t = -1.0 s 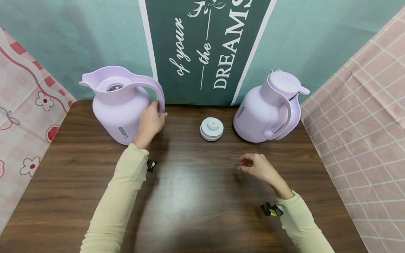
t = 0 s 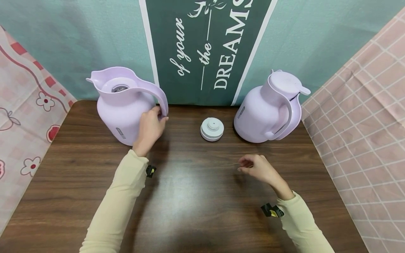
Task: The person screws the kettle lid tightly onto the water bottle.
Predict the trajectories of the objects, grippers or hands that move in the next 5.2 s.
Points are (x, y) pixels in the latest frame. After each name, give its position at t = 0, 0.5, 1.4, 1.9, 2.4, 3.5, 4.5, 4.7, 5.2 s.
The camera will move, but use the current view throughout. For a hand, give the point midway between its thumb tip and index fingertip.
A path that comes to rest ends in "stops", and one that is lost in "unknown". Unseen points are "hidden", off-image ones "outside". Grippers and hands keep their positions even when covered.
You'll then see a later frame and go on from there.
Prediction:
lavender thermos kettle body: (124, 110) (128, 111) (132, 113) (134, 114) (138, 116) (155, 128) (174, 133) stops
left hand: (168, 114) (167, 123) (158, 136) (153, 144) (149, 150) (162, 167) (176, 175) stops

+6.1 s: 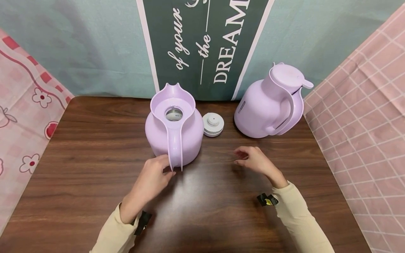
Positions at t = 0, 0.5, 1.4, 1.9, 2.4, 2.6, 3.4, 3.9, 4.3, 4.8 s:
right hand: (240, 159) (239, 158) (231, 139) (226, 125) (220, 121) stops

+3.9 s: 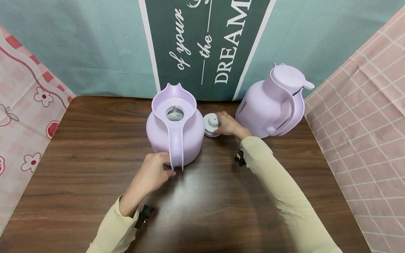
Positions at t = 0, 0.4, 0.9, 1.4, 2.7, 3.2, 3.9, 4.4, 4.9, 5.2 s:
lavender and white screw lid: (212, 124) (213, 126) (214, 127) (216, 122) (224, 102) (215, 88) (206, 84) (200, 84) (195, 82) (193, 82)
right hand: (219, 123) (218, 124) (219, 124) (221, 120) (230, 99) (221, 84) (210, 83) (205, 82) (199, 82) (195, 84)

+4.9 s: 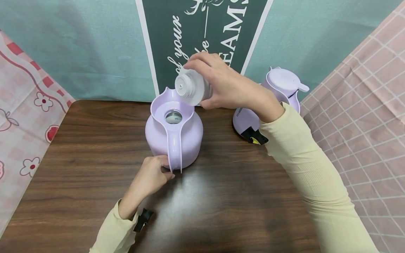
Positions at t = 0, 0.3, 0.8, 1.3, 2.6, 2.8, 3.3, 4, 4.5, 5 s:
lavender and white screw lid: (192, 86) (190, 86) (189, 85) (188, 85) (184, 85) (182, 86) (176, 94) (170, 105) stops
right hand: (196, 86) (193, 88) (192, 88) (192, 87) (185, 87) (184, 91) (181, 102) (176, 111) (172, 110) (177, 102)

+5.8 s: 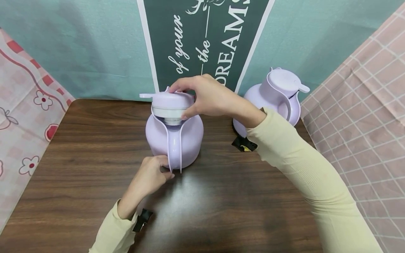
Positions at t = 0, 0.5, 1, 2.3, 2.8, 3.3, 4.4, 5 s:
right hand: (179, 105) (183, 106) (181, 102) (178, 106) (187, 98) (189, 98) (190, 97) (192, 98)

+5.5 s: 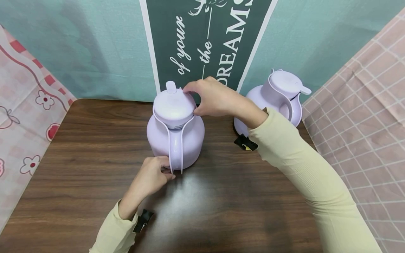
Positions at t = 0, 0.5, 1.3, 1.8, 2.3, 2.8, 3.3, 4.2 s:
left hand: (177, 178) (175, 177) (175, 177) (175, 177) (175, 177) (175, 177) (170, 173) (173, 177)
right hand: (193, 100) (195, 101) (195, 100) (200, 97) (202, 98) (212, 103) (198, 112) (191, 106)

